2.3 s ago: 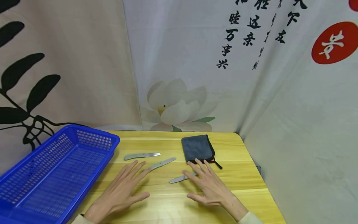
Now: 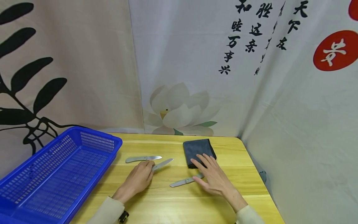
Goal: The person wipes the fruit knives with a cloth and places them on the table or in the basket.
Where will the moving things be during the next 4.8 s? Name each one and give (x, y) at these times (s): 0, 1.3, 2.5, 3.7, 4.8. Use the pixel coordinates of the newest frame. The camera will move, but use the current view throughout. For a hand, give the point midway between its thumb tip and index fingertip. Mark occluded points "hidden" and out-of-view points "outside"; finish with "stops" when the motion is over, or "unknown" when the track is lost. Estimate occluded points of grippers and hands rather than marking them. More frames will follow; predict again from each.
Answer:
fruit knife with pale green handle: (156, 167) (145, 168) (148, 167) (161, 164) (162, 165)
folded dark gray cloth: (199, 152) (199, 152) (199, 152) (177, 162) (181, 156)
left hand: (150, 169) (139, 172) (144, 169) (160, 164) (161, 167)
right hand: (189, 168) (189, 150) (195, 148) (172, 164) (177, 157)

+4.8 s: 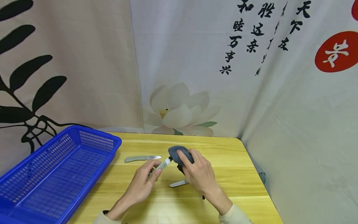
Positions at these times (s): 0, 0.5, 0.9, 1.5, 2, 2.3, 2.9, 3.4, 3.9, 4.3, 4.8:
folded dark gray cloth: (181, 157) (192, 152) (174, 162) (173, 162) (181, 157) (185, 154) (188, 155) (170, 165) (174, 161) (181, 157) (193, 152)
right hand: (176, 158) (187, 152) (169, 164) (169, 164) (177, 158) (180, 156) (184, 156) (165, 168) (170, 163) (177, 159) (188, 152)

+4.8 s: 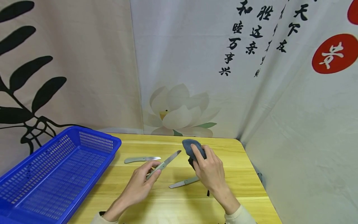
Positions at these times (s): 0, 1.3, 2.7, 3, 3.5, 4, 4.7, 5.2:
folded dark gray cloth: (194, 152) (179, 159) (174, 165) (179, 161) (190, 155) (194, 156) (174, 166) (176, 163)
right hand: (188, 153) (175, 161) (170, 168) (176, 163) (187, 156) (190, 156) (170, 169) (173, 166)

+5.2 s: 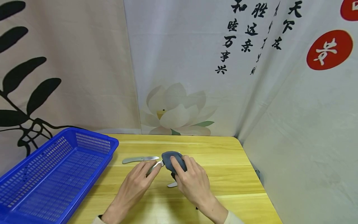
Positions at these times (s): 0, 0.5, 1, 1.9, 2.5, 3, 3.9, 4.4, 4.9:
folded dark gray cloth: (174, 162) (186, 156) (185, 158) (179, 158) (188, 154) (168, 165) (181, 156) (191, 151) (169, 164)
right hand: (171, 166) (183, 159) (181, 160) (175, 161) (184, 155) (164, 168) (178, 158) (185, 152) (166, 166)

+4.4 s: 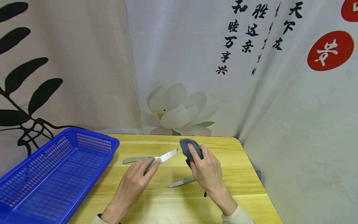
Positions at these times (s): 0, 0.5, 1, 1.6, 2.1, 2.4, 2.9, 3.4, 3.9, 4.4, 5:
fruit knife with pale green handle: (158, 161) (154, 164) (158, 163) (153, 167) (124, 164) (101, 156) (70, 153) (61, 152) (67, 170) stops
folded dark gray cloth: (191, 151) (170, 164) (174, 161) (182, 155) (184, 155) (186, 155) (192, 158) (193, 159) (194, 159) (198, 159) (203, 161)
left hand: (152, 165) (152, 165) (153, 165) (147, 169) (121, 166) (98, 157) (74, 150) (60, 150) (68, 143) (105, 140) (143, 143)
right hand: (186, 152) (166, 167) (171, 164) (178, 158) (180, 156) (183, 157) (189, 159) (190, 160) (191, 161) (195, 161) (200, 162)

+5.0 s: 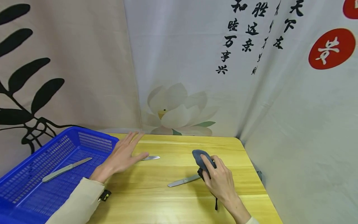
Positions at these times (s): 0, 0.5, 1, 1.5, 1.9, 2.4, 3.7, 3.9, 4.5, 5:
fruit knife with pale green handle: (147, 159) (147, 159) (142, 158) (141, 161) (145, 163) (154, 166) (158, 167) stops
folded dark gray cloth: (202, 161) (202, 162) (202, 163) (201, 163) (195, 165) (175, 168) (178, 161) (181, 159) (178, 162) (170, 167)
left hand: (143, 142) (142, 154) (138, 158) (137, 162) (141, 165) (151, 170) (154, 171) stops
right hand: (199, 162) (199, 163) (199, 164) (198, 165) (191, 165) (170, 170) (173, 162) (178, 160) (174, 164) (165, 169)

